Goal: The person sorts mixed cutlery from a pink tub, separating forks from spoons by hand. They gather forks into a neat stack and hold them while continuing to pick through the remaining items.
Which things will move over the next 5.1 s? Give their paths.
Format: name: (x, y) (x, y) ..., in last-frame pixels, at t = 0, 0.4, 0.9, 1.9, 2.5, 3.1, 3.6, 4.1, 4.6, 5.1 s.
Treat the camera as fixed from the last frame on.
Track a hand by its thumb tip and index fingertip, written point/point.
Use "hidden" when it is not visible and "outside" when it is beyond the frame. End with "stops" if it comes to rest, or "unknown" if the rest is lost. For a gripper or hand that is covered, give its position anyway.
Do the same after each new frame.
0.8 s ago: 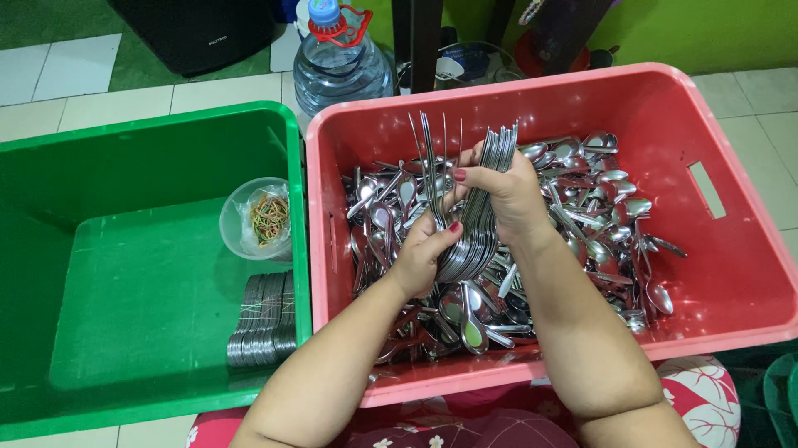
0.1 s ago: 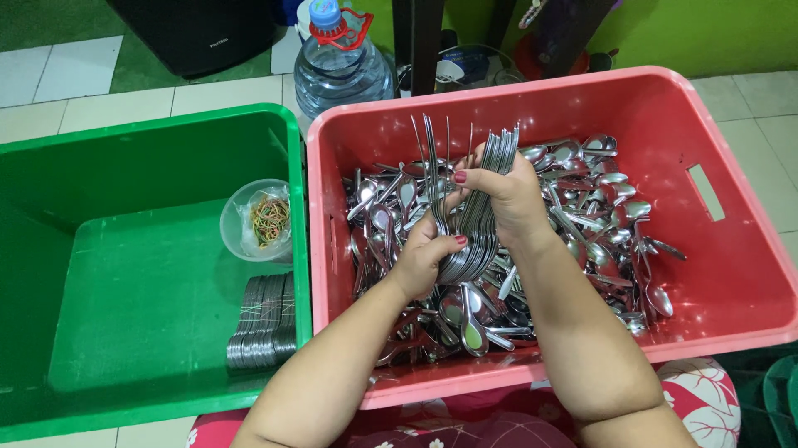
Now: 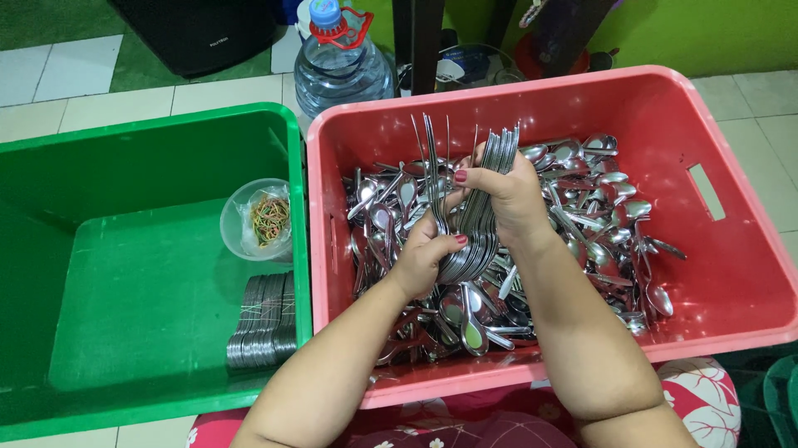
left hand: (463, 242)/(462, 194) (461, 241)/(462, 194) (464, 238)/(463, 197) (466, 243)/(469, 200) (463, 233)/(467, 203) (464, 233)/(466, 201) (467, 241)/(470, 207) (465, 237)/(469, 208) (468, 240)/(474, 207) (469, 241)/(476, 207)
right hand: (459, 175)/(483, 162) (461, 169)/(486, 142) (457, 176)/(462, 147) (466, 176)/(477, 165) (447, 179)/(473, 169) (449, 175)/(475, 168) (452, 180)/(479, 137) (450, 180)/(475, 134) (453, 179)/(463, 156) (457, 173)/(468, 159)

